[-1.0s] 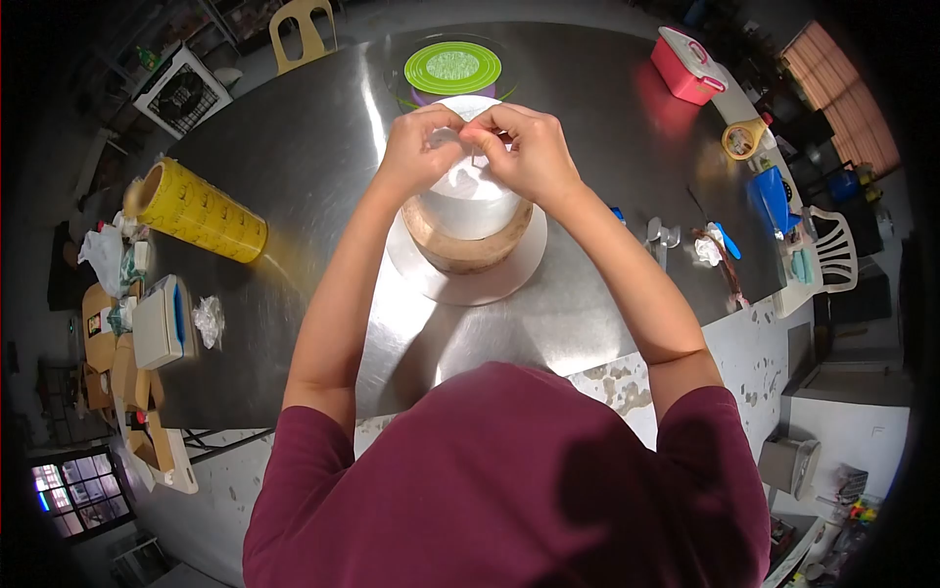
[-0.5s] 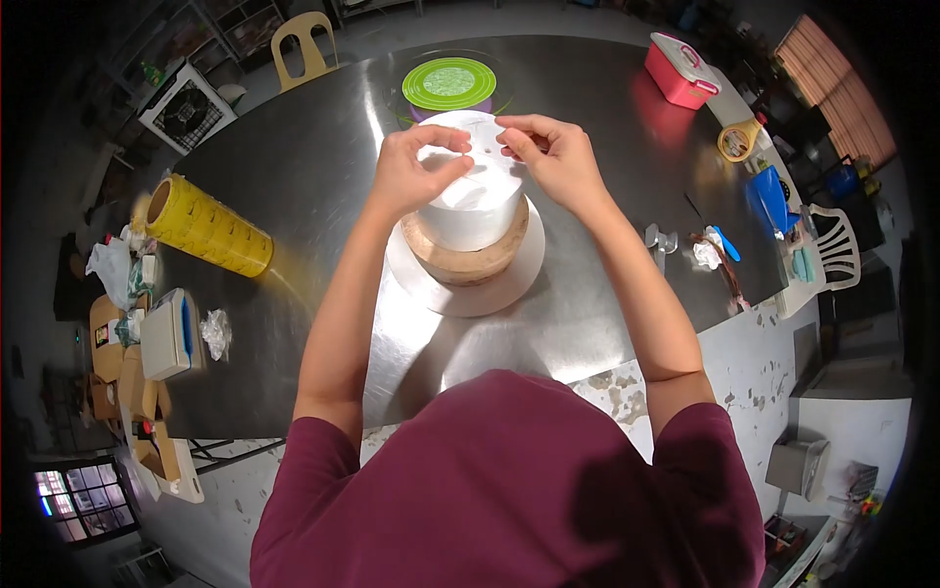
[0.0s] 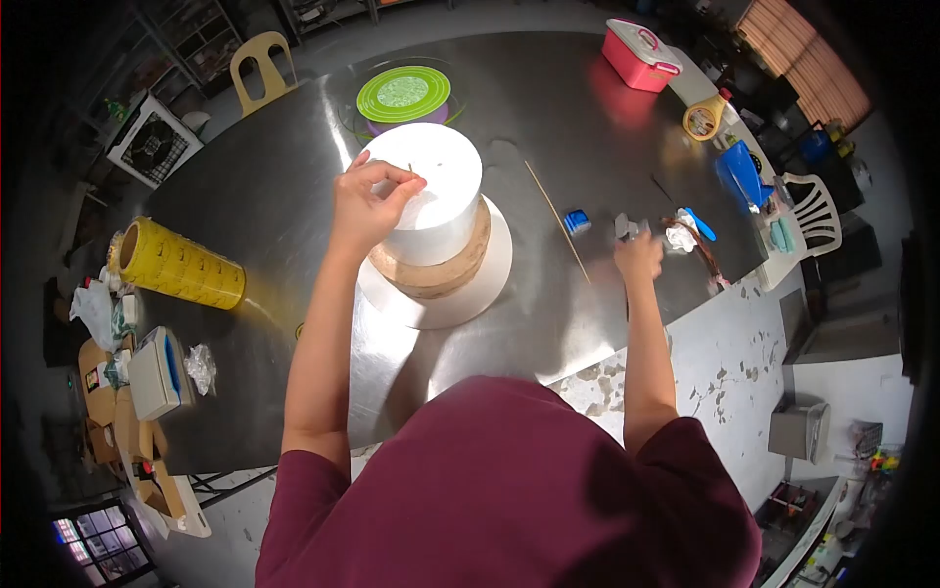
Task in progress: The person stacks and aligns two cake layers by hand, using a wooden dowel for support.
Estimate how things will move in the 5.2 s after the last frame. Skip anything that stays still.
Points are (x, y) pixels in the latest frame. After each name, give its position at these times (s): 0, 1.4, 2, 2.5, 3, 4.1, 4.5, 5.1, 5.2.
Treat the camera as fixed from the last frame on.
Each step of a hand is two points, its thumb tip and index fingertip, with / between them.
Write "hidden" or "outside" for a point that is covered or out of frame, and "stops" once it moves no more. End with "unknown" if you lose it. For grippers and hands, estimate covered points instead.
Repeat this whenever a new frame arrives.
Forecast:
metal meat mallet: (630, 237) (435, 149) (442, 160) (438, 154) (435, 134) (483, 140) stops
left hand: (421, 180)/(416, 184) (418, 184)/(412, 181) (421, 189)/(412, 183) (422, 189)/(413, 184) (421, 191)/(414, 184) (414, 197)/(410, 184) (403, 188)/(408, 174) (420, 181)/(416, 177) (419, 183)/(415, 181)
right hand: (621, 239)/(643, 232) (501, 177)/(520, 181) (507, 182)/(523, 185) (496, 177)/(516, 181) (498, 168)/(516, 178) (528, 177)/(533, 193) stops

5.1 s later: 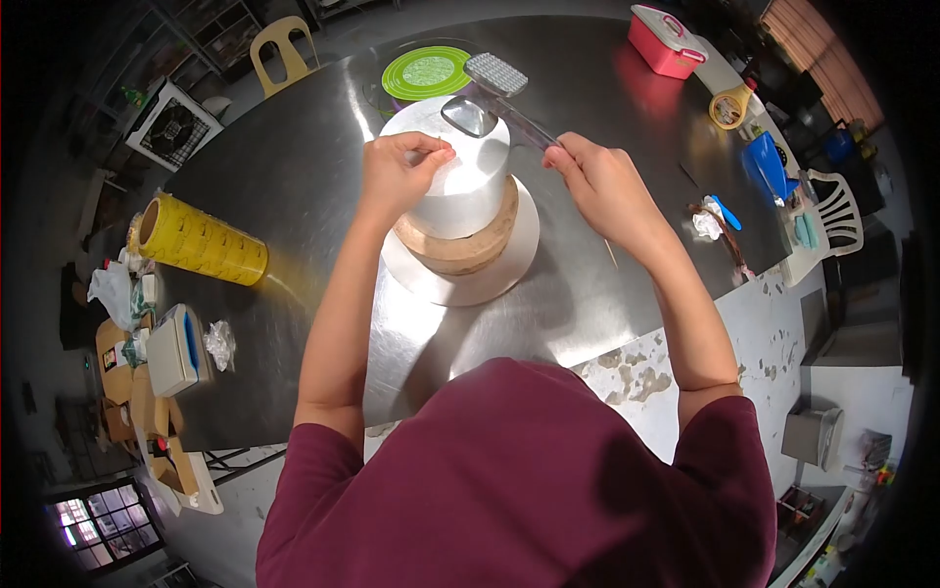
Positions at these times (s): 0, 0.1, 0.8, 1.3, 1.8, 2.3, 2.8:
metal meat mallet: (508, 113) (513, 114) (481, 126) (482, 130) (577, 136) (615, 186) (626, 221)
left hand: (451, 152)/(446, 148) (449, 154)/(444, 152) (447, 158)/(440, 155) (447, 159)/(439, 157) (439, 154)/(435, 151) (435, 156)/(431, 154) (431, 157)/(426, 159)
right hand: (554, 150)/(557, 162) (556, 152)/(560, 164) (533, 155)/(550, 163) (539, 156)/(558, 166) (608, 175)/(606, 188) (636, 222)/(631, 232) (635, 247)/(633, 257)

